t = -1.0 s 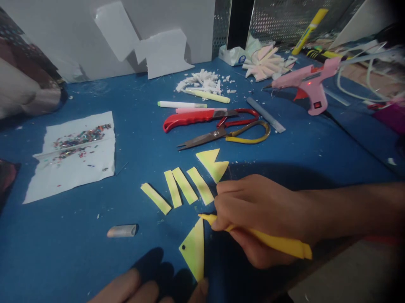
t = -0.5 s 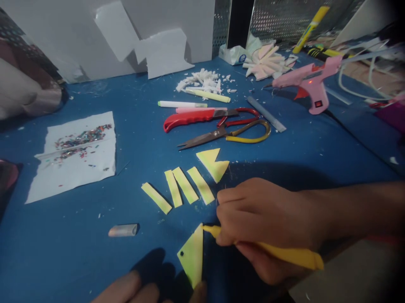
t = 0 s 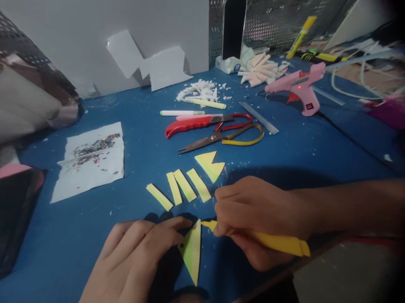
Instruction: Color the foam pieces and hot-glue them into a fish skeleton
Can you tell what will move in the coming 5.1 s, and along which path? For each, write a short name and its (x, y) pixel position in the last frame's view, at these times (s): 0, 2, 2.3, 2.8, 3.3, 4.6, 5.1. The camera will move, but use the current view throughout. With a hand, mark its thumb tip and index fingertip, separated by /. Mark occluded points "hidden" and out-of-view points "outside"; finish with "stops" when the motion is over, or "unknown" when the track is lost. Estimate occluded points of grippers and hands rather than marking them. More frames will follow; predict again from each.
yellow marker: (258, 238) (255, 237) (255, 239) (265, 282) (267, 285) (268, 242) (211, 225)
triangular yellow-green foam fish head: (192, 251) hidden (191, 246) (193, 246) (192, 246) hidden (136, 199)
right hand: (235, 231)/(224, 235) (229, 230)/(219, 233) (230, 232)/(218, 235) (230, 282)/(226, 274) (231, 277)/(227, 272) (246, 242)/(230, 251) (233, 235)/(219, 233)

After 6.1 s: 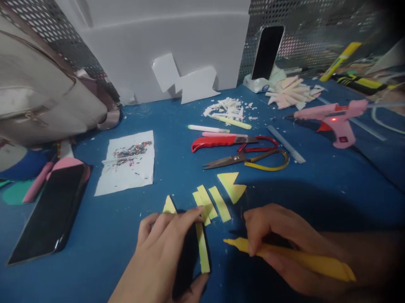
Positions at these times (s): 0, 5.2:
yellow marker: (291, 258) (268, 275)
right hand: (262, 259)/(253, 258) (252, 265)/(251, 275)

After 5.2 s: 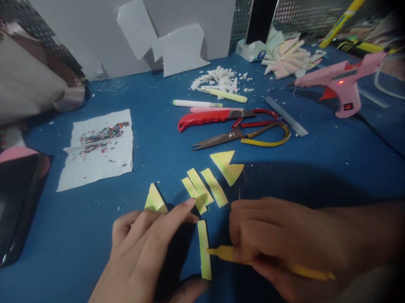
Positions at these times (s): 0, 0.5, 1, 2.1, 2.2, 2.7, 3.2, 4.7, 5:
yellow marker: (275, 263) (282, 262) (308, 258) outside outside outside (298, 293) (285, 263) (286, 278)
yellow-green foam strip: hidden (203, 249) (203, 248) (216, 262) stops
right hand: (255, 252)/(255, 266) (266, 265)/(262, 273) (273, 268)/(261, 266) outside outside (260, 282)/(283, 297) (264, 290)/(286, 302) (251, 261)/(276, 269) (254, 269)/(270, 277)

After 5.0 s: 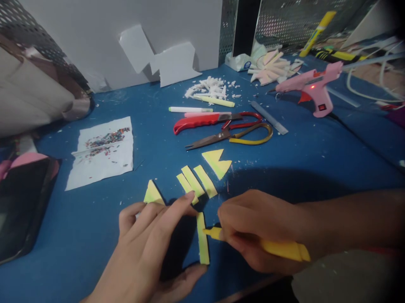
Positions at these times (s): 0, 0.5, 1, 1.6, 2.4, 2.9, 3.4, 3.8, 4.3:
yellow marker: (258, 244) (260, 246) (264, 256) (260, 237) (261, 240) (259, 234) (254, 228) (281, 236) (279, 230)
yellow-green foam strip: (203, 239) (203, 238) (203, 238) (203, 238) (203, 238) (203, 238) (203, 239) (170, 200) (172, 188)
left hand: (191, 243)/(187, 195) (191, 244)/(188, 195) (189, 243)/(188, 196) (193, 243)/(187, 194) (194, 244)/(187, 195) (194, 243)/(188, 194) (194, 244)/(188, 194) (162, 208)/(141, 156) (175, 205)/(152, 147)
right hand: (234, 241)/(245, 244) (236, 250)/(246, 251) (239, 260)/(254, 261) (234, 239)/(243, 239) (235, 243)/(245, 242) (233, 234)/(244, 236) (227, 224)/(244, 227) (256, 242)/(262, 243) (253, 234)/(257, 236)

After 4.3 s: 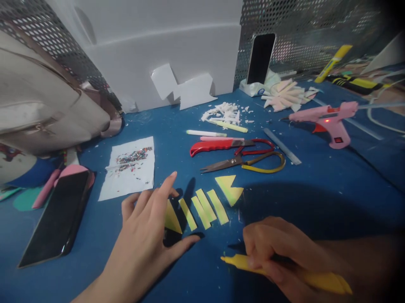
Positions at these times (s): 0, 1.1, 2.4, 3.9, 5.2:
yellow marker: (288, 274) (271, 252) (282, 285) (274, 285) (273, 277)
yellow-green foam strip: (201, 213) (219, 255) stops
left hand: (189, 226)/(175, 175) (204, 260)/(207, 215) (208, 258)/(209, 214) (203, 255)/(210, 215) (204, 254)/(209, 215)
right hand: (263, 273)/(267, 275) (248, 253)/(260, 255) (254, 278)/(263, 286) (245, 298)/(261, 288) (245, 279)/(257, 278)

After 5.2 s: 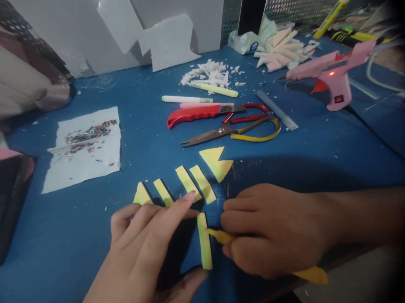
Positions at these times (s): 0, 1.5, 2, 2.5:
yellow marker: (267, 255) (267, 246) (276, 259) (274, 254)
right hand: (235, 261)/(249, 259) (236, 241)/(241, 248) (238, 252)/(250, 258) (239, 255)/(250, 260)

